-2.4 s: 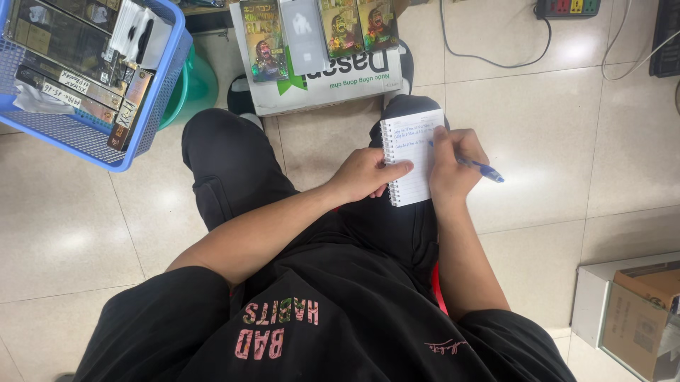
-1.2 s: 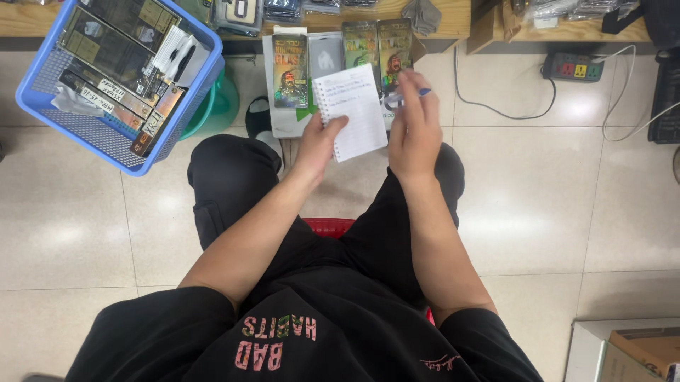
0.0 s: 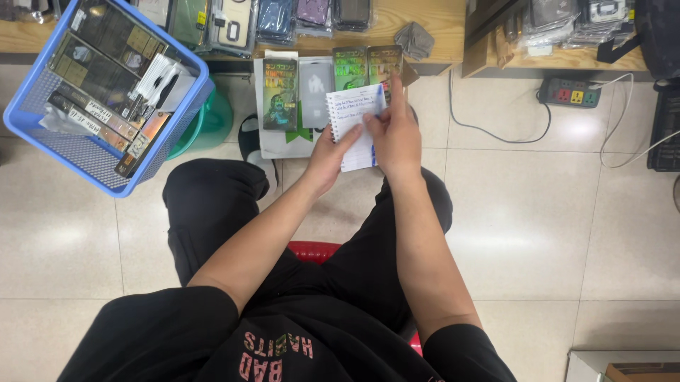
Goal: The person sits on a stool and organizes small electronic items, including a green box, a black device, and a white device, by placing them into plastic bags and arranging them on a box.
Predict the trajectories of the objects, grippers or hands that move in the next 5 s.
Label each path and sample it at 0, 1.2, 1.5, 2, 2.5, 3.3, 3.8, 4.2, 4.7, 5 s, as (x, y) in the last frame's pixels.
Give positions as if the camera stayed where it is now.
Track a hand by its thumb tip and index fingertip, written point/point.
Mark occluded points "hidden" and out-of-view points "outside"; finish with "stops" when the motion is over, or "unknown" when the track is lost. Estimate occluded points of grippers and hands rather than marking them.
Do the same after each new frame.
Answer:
small spiral notebook: (358, 127) (367, 79) (365, 83) (362, 86) (357, 101) stops
blue ballpoint pen: (377, 125) (381, 78) (380, 91) (375, 89) (375, 89) (375, 89) (375, 89) hidden hidden hidden
green holographic box: (279, 93) (279, 93) (279, 93) (279, 93) (279, 93) (279, 93) (279, 93) (271, 94) (321, 92) (318, 106)
stack of white-sleeved screen protectors: (316, 90) (316, 90) (316, 98) (318, 116) (317, 114) (332, 96) (333, 96) (356, 79) (404, 45) (416, 42)
left hand: (361, 133)/(361, 120) (331, 115)/(333, 98) (317, 108)/(324, 62) (323, 123)/(323, 73) (327, 112)/(329, 84) (324, 93)/(339, 92) (315, 89)/(320, 86) (296, 94)/(247, 92) (325, 128)/(299, 69) (335, 124)/(299, 92)
right hand: (372, 123)/(399, 80) (386, 106)/(396, 97) (390, 107)/(400, 97) (390, 84)/(400, 80) (357, 99)/(365, 91) (326, 103)/(342, 87) (319, 105)/(334, 85) (349, 84)/(368, 71) (417, 53)/(425, 42) (423, 35)/(447, 29)

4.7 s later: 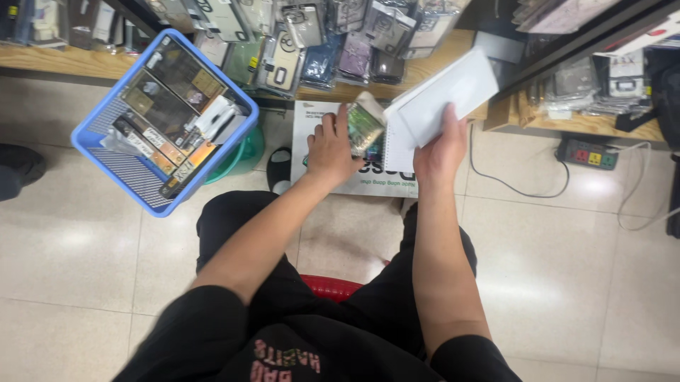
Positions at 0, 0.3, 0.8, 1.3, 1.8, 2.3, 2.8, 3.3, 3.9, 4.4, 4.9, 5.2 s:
green holographic box: (358, 132) (356, 144) (346, 164) (346, 153) (356, 162) (350, 156) (347, 140) (365, 154) (372, 156) (371, 163) (354, 289) (343, 300)
stack of white-sleeved screen protectors: (443, 100) (455, 100) (421, 102) (426, 97) (417, 105) (414, 98) (398, 99) (420, 94) (399, 96) (396, 109) (359, 277) (335, 330)
left hand: (359, 166)/(343, 111) (374, 166)/(343, 132) (365, 139)/(350, 137) (352, 121)/(353, 138) (356, 128)/(361, 145) (351, 109)/(352, 120) (351, 113)/(347, 106) (393, 157)/(363, 130) (393, 165)/(360, 117) (394, 171)/(359, 124) (364, 340)/(338, 273) (346, 378)/(324, 298)
right hand: (455, 109)/(462, 99) (464, 95)/(484, 91) (427, 111)/(435, 96) (429, 112)/(433, 105) (423, 124)/(440, 107) (417, 118)/(435, 100) (401, 118)/(411, 102) (424, 111)/(437, 94) (397, 117)/(400, 104) (419, 125)/(418, 117) (371, 275)/(368, 257) (337, 339)/(341, 314)

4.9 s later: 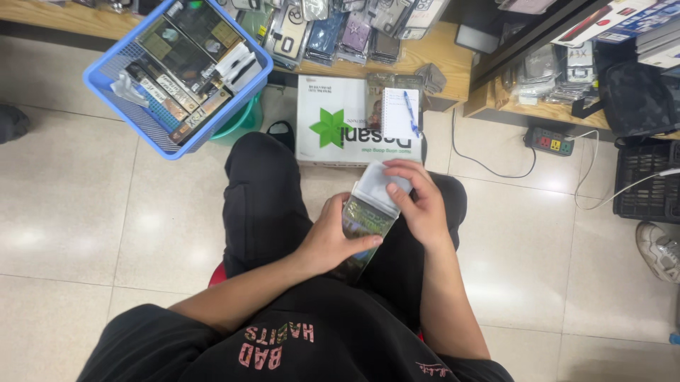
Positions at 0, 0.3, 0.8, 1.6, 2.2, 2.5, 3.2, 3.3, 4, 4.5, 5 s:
green holographic box: (359, 236) (350, 257) (345, 274) (350, 264) (357, 248) (349, 242) (178, 229) (182, 233) (184, 231) (190, 211) (364, 245)
stack of white-sleeved screen protectors: (380, 191) (369, 216) (362, 230) (365, 225) (370, 215) hidden hidden hidden hidden hidden hidden
left hand: (384, 248)/(354, 203) (374, 271)/(346, 216) (365, 289)/(345, 230) (358, 275)/(349, 234) (360, 270)/(355, 229) (348, 280)/(352, 252) (189, 236)/(174, 235) (197, 237)/(190, 252) (202, 241)/(182, 244) (208, 232)/(192, 231) (364, 272)/(353, 236)
right hand: (391, 191)/(387, 176) (368, 232)/(373, 206) (362, 268)/(365, 244) (366, 265)/(374, 229) (369, 242)/(375, 218) (359, 260)/(361, 228) (436, 303)/(432, 293) (435, 301)/(428, 293) (426, 308)/(414, 301) (432, 298)/(421, 297) (421, 280)/(454, 238)

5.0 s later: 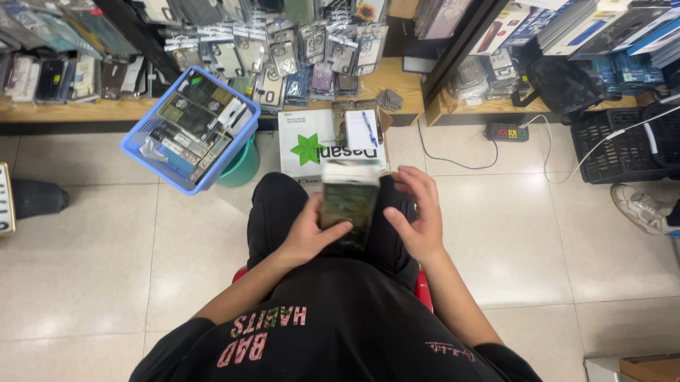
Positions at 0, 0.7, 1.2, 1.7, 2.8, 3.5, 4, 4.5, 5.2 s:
green holographic box: (348, 210) (346, 225) (350, 231) stops
left hand: (352, 230)/(339, 206) (341, 229)/(322, 212) (343, 236)/(328, 217) (341, 235)/(329, 221) (343, 235)/(341, 223) (342, 235)/(347, 223) (343, 236)/(335, 218) (344, 226)/(347, 218) (346, 225)/(337, 205)
right hand: (387, 213)/(403, 178) (358, 227)/(367, 212) (365, 235)/(371, 223) (364, 237)/(370, 227) (362, 235)/(380, 221) (360, 236)/(360, 225) (363, 234)/(373, 218) (375, 211)/(378, 214) (370, 210)/(369, 207)

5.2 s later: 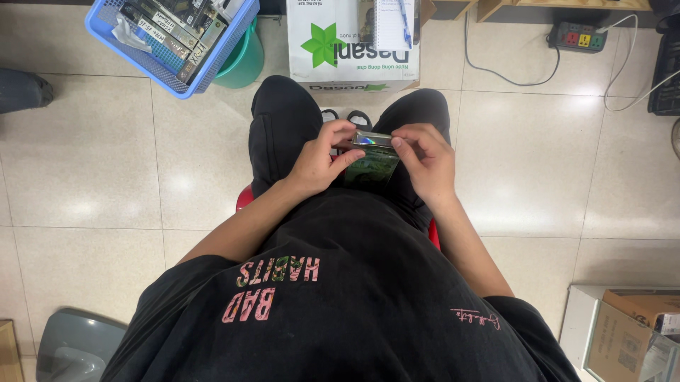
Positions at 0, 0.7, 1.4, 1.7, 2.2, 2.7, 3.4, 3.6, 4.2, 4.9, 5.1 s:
green holographic box: (372, 161) (370, 159) (369, 159) (371, 159) (370, 159) (367, 158) (366, 157) (366, 150) (338, 14) (340, 8) (342, 4)
left hand: (366, 158)/(356, 132) (365, 156)/(366, 126) (361, 144)/(365, 135) (367, 157)/(372, 142) (361, 154)/(370, 143) (359, 152)/(368, 139) (363, 160)/(369, 141) (375, 173)/(357, 138) (340, 12)/(323, 7) (342, 17)/(327, 4) (346, 19)/(326, 7)
right hand: (397, 143)/(396, 138) (394, 140)/(396, 137) (390, 143)/(393, 140) (390, 151)/(390, 145) (387, 165)/(397, 136) (389, 158)/(396, 148) (377, 164)/(381, 147) (378, 159)/(386, 130) (400, 106)/(422, 97) (405, 101)/(422, 98) (406, 100)/(422, 96)

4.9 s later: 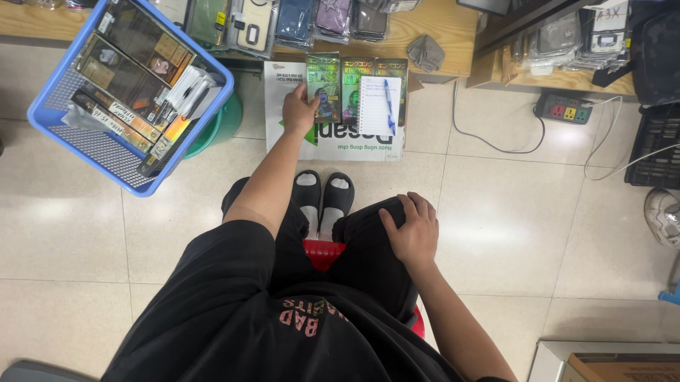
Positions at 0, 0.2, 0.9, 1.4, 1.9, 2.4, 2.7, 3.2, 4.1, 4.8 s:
green holographic box with label: (164, 145) (164, 145) (164, 145) (164, 145) (164, 145) (164, 145) (164, 145) (169, 145) (123, 175) (322, 241)
left hand: (324, 101)/(309, 84) (328, 107)/(308, 89) (286, 237)/(276, 205) (286, 294)/(269, 263) (252, 322)/(225, 276) (179, 193)/(139, 170) (193, 182)/(150, 159) (192, 179)/(157, 154) (128, 197)/(127, 193) (310, 265)/(306, 237)
right hand: (384, 215)/(402, 204) (385, 213)/(403, 203) (395, 209)/(409, 199) (361, 282)/(378, 250) (392, 335)/(413, 297) (392, 345)/(421, 308) (390, 343)/(415, 306) (387, 329)/(414, 296) (398, 311)/(409, 287) (350, 291)/(375, 242)

